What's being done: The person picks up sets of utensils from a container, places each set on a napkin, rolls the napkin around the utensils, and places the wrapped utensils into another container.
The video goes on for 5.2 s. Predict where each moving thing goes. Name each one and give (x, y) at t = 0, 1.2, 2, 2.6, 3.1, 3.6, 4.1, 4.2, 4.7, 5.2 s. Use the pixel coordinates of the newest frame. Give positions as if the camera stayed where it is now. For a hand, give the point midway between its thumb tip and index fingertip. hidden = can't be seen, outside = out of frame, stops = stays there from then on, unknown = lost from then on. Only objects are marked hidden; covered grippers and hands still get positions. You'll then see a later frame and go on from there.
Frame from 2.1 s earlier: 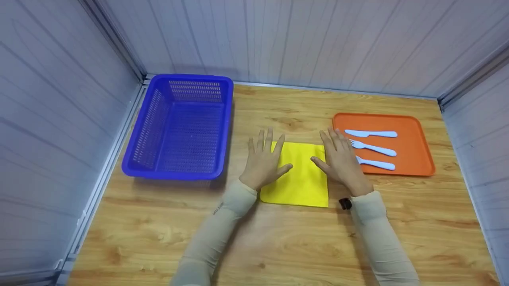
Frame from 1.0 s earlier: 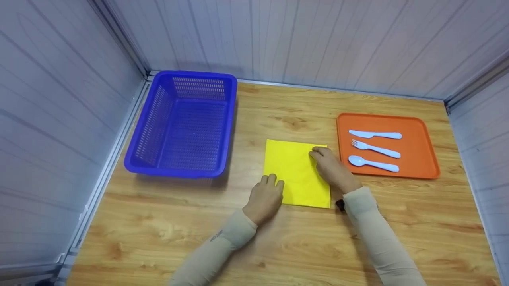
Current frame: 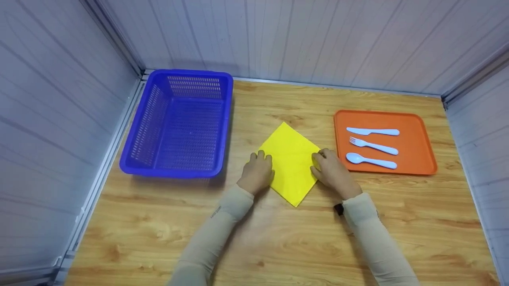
white plastic spoon: (371, 161) (371, 161) (371, 161) (370, 160) (367, 155) (339, 143) (303, 136) (298, 135) (285, 135) (284, 135)
left hand: (266, 164) (271, 156) (339, 170) (341, 171) (339, 170) (293, 155) (266, 157) (265, 157) (262, 161) (262, 162)
right hand: (310, 161) (312, 159) (368, 157) (366, 159) (363, 153) (336, 144) (300, 134) (296, 133) (282, 135) (281, 135)

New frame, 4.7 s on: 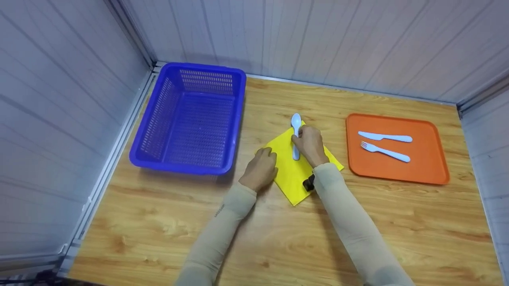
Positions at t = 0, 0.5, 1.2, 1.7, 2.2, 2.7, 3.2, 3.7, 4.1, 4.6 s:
white plastic fork: (386, 152) (386, 152) (386, 152) (386, 152) (385, 150) (384, 151) (381, 144) (349, 133) (323, 133) (308, 135)
left hand: (271, 160) (271, 161) (280, 155) (320, 158) (352, 172) (353, 177) (351, 173) (309, 157) (278, 156) (271, 160)
right hand: (293, 135) (291, 136) (300, 132) (344, 136) (377, 147) (380, 150) (379, 143) (346, 135) (319, 132) (305, 136)

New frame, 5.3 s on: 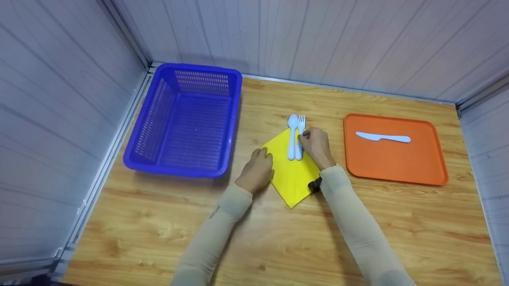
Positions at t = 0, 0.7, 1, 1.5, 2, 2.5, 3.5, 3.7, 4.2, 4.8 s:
white plastic knife: (383, 137) (383, 137) (383, 137) (383, 137) (382, 137) (384, 136) (349, 131) (337, 132) (313, 142) (307, 140)
left hand: (267, 161) (267, 161) (277, 156) (331, 163) (351, 176) (349, 177) (295, 160) (276, 159) (266, 163) (266, 163)
right hand: (297, 135) (298, 135) (305, 132) (352, 126) (380, 134) (381, 136) (349, 134) (336, 135) (311, 144) (306, 142)

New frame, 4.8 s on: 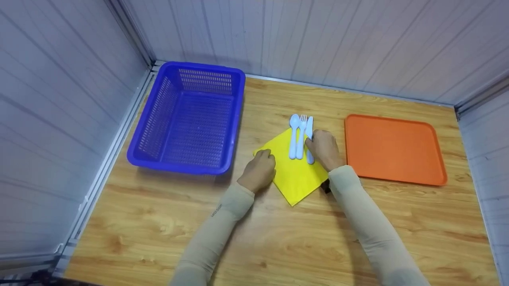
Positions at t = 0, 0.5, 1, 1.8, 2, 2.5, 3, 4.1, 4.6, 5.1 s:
yellow napkin: (297, 164) (297, 164) (297, 164) (297, 164) (297, 163) (297, 159) (297, 158) (299, 147) stops
white plastic knife: (309, 139) (310, 140) (321, 132) stops
left hand: (268, 162) (268, 162) (273, 165) (277, 182) (278, 182) (275, 165) (272, 154) (270, 143) (279, 143) (300, 154)
right hand: (308, 141) (307, 138) (314, 144) (308, 185) (308, 183) (311, 172) (316, 170) (320, 152) (322, 151) (312, 152)

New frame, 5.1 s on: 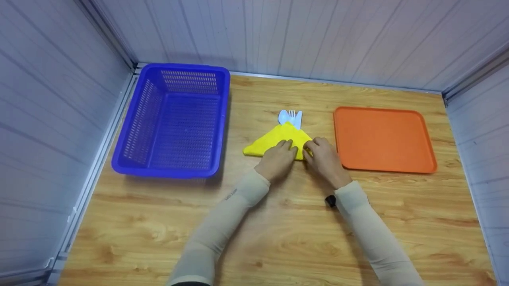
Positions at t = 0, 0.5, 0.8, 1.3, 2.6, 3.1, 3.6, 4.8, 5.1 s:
left hand: (290, 150) (291, 152) (292, 152) (292, 152) (292, 152) (293, 152) (292, 153) (272, 160) (277, 161)
right hand: (302, 148) (303, 151) (305, 148) (308, 149) (301, 147) (298, 145) (302, 143) (285, 148) (285, 148)

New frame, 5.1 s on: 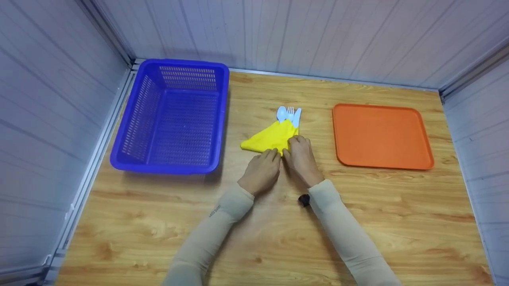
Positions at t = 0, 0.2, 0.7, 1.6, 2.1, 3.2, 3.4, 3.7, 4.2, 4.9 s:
yellow napkin: (278, 138) (278, 138) (277, 138) (277, 138) (278, 138) (282, 136) (285, 136) (287, 137) stops
left hand: (276, 157) (276, 159) (267, 154) (251, 141) (257, 142) (273, 145) (276, 147) (281, 148) (285, 155) (277, 140)
right hand: (284, 144) (282, 143) (277, 144) (277, 144) (277, 144) (277, 144) (280, 144) (289, 137) (299, 132) (294, 144)

